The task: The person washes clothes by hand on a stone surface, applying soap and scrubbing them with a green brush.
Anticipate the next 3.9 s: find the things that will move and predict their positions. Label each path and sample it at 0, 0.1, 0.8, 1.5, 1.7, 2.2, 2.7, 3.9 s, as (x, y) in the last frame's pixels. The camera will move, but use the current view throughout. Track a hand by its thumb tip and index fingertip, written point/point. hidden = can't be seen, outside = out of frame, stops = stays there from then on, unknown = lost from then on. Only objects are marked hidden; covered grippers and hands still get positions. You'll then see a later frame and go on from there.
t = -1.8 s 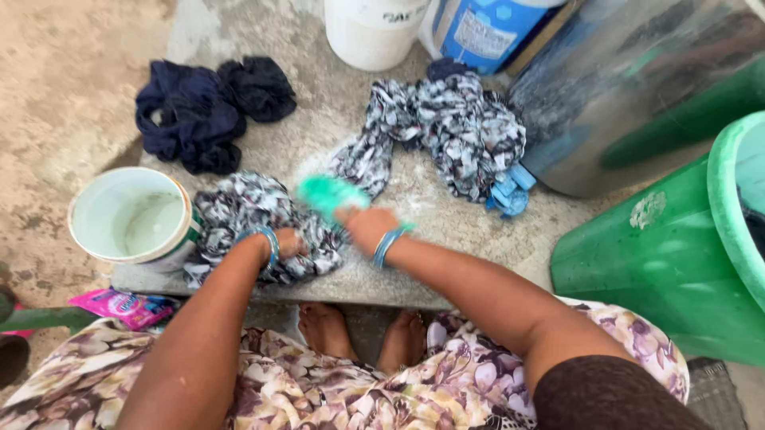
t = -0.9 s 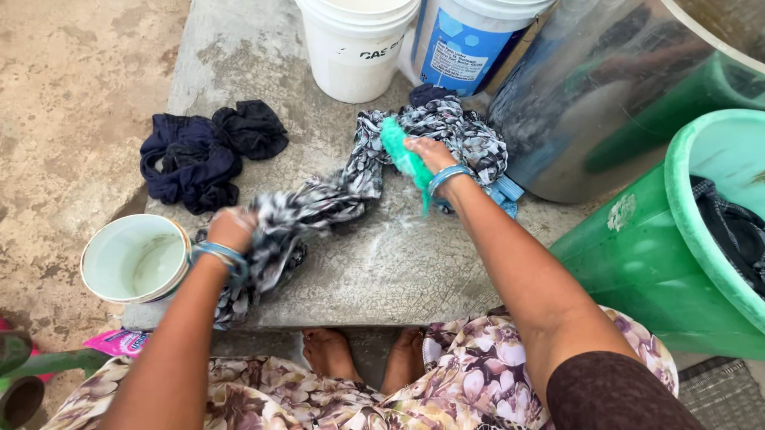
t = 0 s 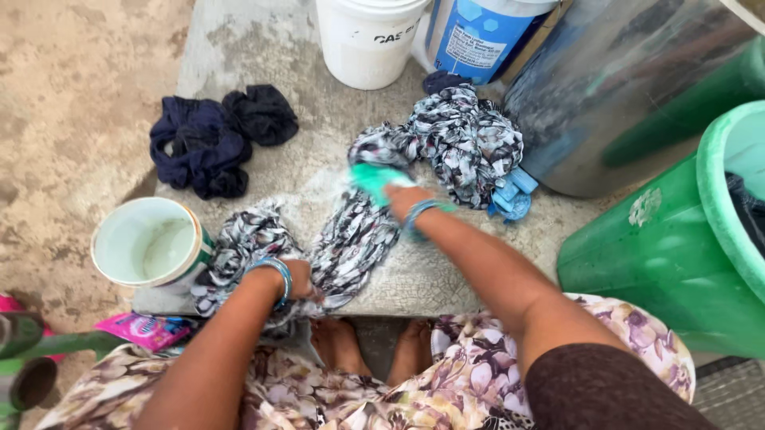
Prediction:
green mesh scrubber: (385, 183) (398, 173) (345, 201) (417, 172) (398, 170) (320, 226) (325, 217) (390, 166)
black and white floral garment: (356, 229) (360, 216) (374, 187) (373, 202) (368, 203) (369, 188) (365, 185) (360, 203)
left hand: (320, 301)/(297, 283) (321, 300)/(300, 283) (333, 282)/(303, 270) (366, 257)/(369, 239) (353, 252)/(366, 242) (325, 296)/(320, 287) (326, 290)/(318, 278) (356, 252)/(334, 228)
right hand: (383, 190)/(386, 188) (395, 194)/(394, 188) (358, 227)/(357, 221) (421, 190)/(424, 179) (399, 181)/(404, 172) (352, 249)/(339, 235) (357, 232)/(350, 226) (395, 167)/(394, 166)

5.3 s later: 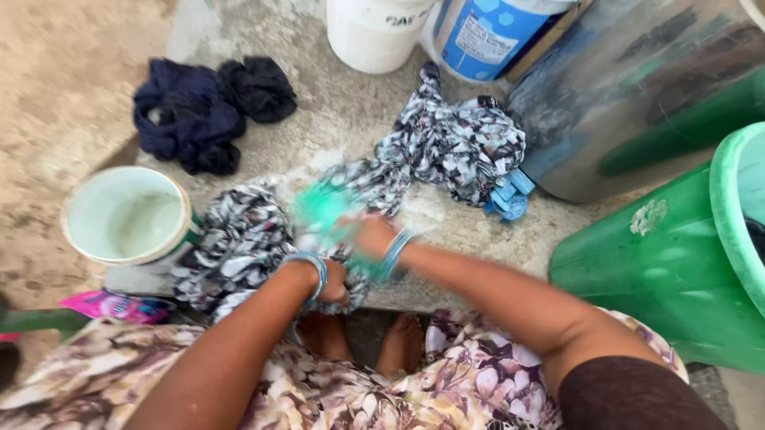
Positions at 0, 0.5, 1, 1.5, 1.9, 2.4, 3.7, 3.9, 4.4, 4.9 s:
green mesh scrubber: (327, 213) (305, 220) (303, 219) (298, 202) (310, 190) (312, 205) (386, 171) (307, 212) (314, 215) (320, 216)
black and white floral garment: (368, 191) (355, 185) (356, 185) (355, 175) (353, 167) (357, 172) (347, 216) (362, 182) (359, 186) (366, 190)
left hand: (342, 302)/(330, 288) (337, 299)/(327, 281) (337, 302)/(323, 287) (335, 295)/(319, 280) (338, 276)/(326, 259) (342, 285)/(328, 271) (329, 281)/(313, 263) (323, 279)/(310, 262) (327, 276)/(317, 263) (333, 275)/(323, 263)
right hand: (354, 236)/(348, 226) (341, 239)/(326, 227) (342, 242)/(325, 223) (341, 217)/(323, 207) (346, 216)/(334, 199) (352, 224)/(335, 211) (377, 199)/(368, 178) (341, 234)/(323, 220) (356, 225)/(344, 206) (352, 240)/(328, 219)

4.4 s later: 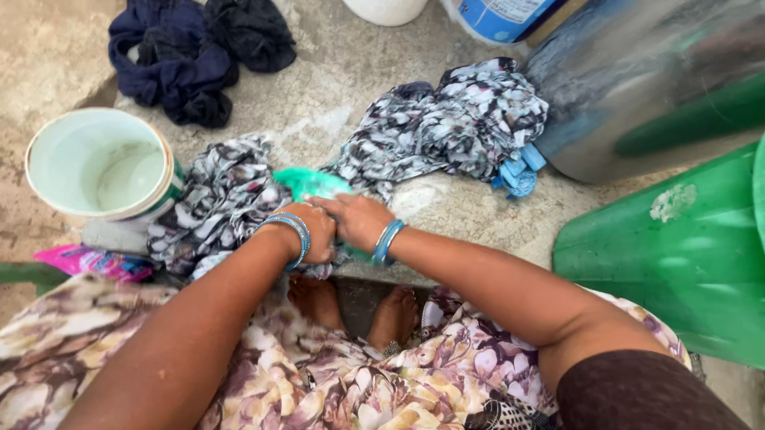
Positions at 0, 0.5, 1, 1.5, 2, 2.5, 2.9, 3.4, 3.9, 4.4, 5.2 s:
green mesh scrubber: (316, 189) (322, 190) (419, 147) (404, 150) (420, 139) (428, 141) (339, 166) (420, 143) (306, 179) (369, 158) (430, 131)
black and white floral garment: (365, 161) (373, 165) (371, 181) (386, 192) (373, 175) (379, 175) (387, 155) (376, 175) (377, 170) (349, 180) (363, 180)
left hand: (329, 253)/(318, 239) (336, 252)/(324, 240) (339, 210)/(326, 196) (371, 245)/(365, 228) (344, 259)/(319, 248) (351, 256)/(323, 243) (341, 244)/(318, 234) (361, 215)/(344, 199) (335, 213)/(327, 218) (348, 242)/(341, 230) (346, 270)/(340, 259)
right hand: (358, 201)/(347, 181) (355, 217)/(331, 194) (427, 167)/(411, 142) (408, 175)/(401, 146) (427, 163)/(415, 142) (416, 165)/(414, 145) (367, 195)/(357, 186) (414, 171)/(420, 136) (333, 222)/(333, 209) (375, 198)/(376, 192) (420, 156)/(415, 140)

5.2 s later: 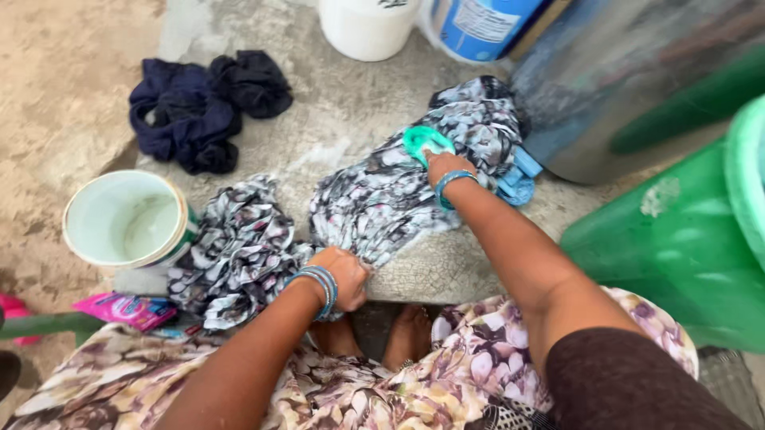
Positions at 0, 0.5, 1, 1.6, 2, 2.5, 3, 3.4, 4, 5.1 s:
green mesh scrubber: (428, 147) (440, 154) (452, 143) (374, 179) (436, 163) (521, 124) (447, 154) (615, 15) (347, 206) (486, 203)
black and white floral garment: (368, 203) (375, 200) (383, 192) (357, 205) (377, 220) (375, 187) (351, 226) (382, 144) (331, 221) (376, 203)
left hand: (359, 291)/(353, 281) (361, 271)/(355, 259) (360, 246)/(347, 226) (350, 232)/(313, 193) (318, 221)/(310, 216) (254, 163)/(281, 149) (210, 204)/(238, 195) (111, 163)/(98, 134) (324, 283)/(316, 267) (347, 247)/(328, 235)
right hand: (421, 172)/(415, 158) (426, 183)/(414, 161) (439, 176)/(435, 162) (385, 218)/(370, 193) (439, 182)/(427, 155) (510, 147)/(525, 103) (443, 164)/(439, 160) (607, 43)/(609, 25) (354, 224)/(348, 179) (464, 186)/(470, 180)

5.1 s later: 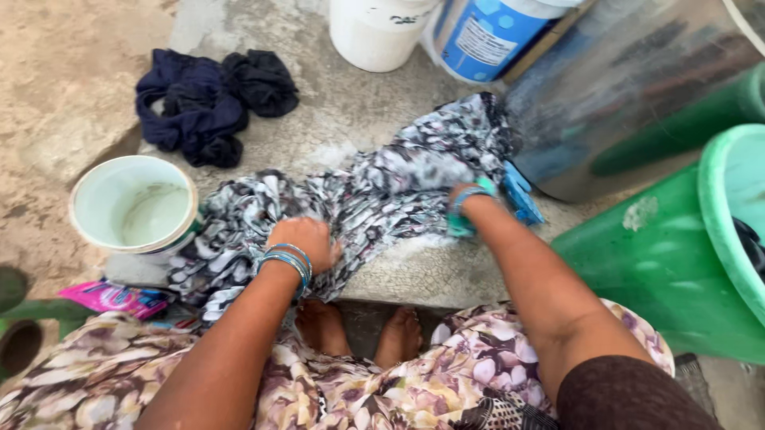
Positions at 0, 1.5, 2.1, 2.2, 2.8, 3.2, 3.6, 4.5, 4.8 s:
green mesh scrubber: (466, 213) (328, 211) (370, 170) (424, 165) (387, 170) (383, 167) (413, 169) (439, 173) (325, 177)
black and white floral garment: (365, 205) (371, 199) (349, 217) (370, 209) (358, 220) (358, 219) (363, 219) (347, 183) (360, 168)
left hand: (339, 246)/(319, 233) (320, 271)/(314, 256) (318, 272)/(315, 260) (319, 278)/(316, 264) (326, 274)/(324, 270) (325, 273)/(322, 267) (314, 244)/(308, 225) (291, 223)/(278, 206) (310, 240)/(309, 233)
right hand: (447, 196)/(452, 190) (354, 234)/(349, 223) (386, 204)/(381, 195) (409, 188)/(407, 174) (385, 198)/(378, 179) (377, 199)/(362, 182) (415, 181)/(401, 167) (426, 177)/(432, 171) (323, 198)/(315, 192)

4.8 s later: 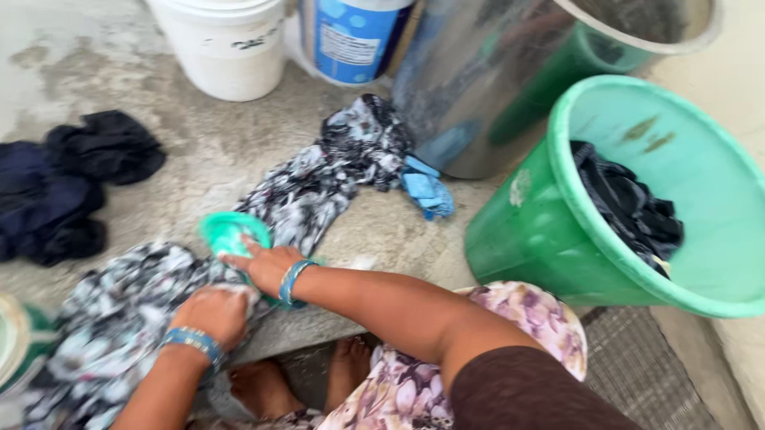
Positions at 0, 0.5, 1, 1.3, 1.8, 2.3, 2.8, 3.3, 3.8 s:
green mesh scrubber: (240, 239) (326, 206) (326, 206) (326, 206) (328, 199) (303, 210) (361, 196) (330, 189) (338, 190)
black and white floral garment: (285, 213) (262, 241) (268, 247) (276, 248) (269, 240) (280, 258) (282, 259) (285, 252) (284, 247)
small light blue cloth: (427, 188) (404, 192) (409, 185) (413, 181) (425, 200) stops
left hand: (243, 308)/(242, 299) (245, 297)/(242, 305) (252, 299)/(247, 308) (255, 299)/(251, 309) (260, 303)/(266, 284) (282, 308)/(281, 303) (237, 346)/(235, 334) (259, 344)/(251, 331) (261, 339)/(251, 328)
right hand: (259, 253)/(250, 248) (390, 140)/(391, 144) (411, 165)/(412, 167) (406, 166)/(409, 166) (289, 220)/(293, 176) (315, 238)/(294, 218) (352, 216)/(326, 197) (328, 224)/(303, 204) (330, 227)/(318, 202)

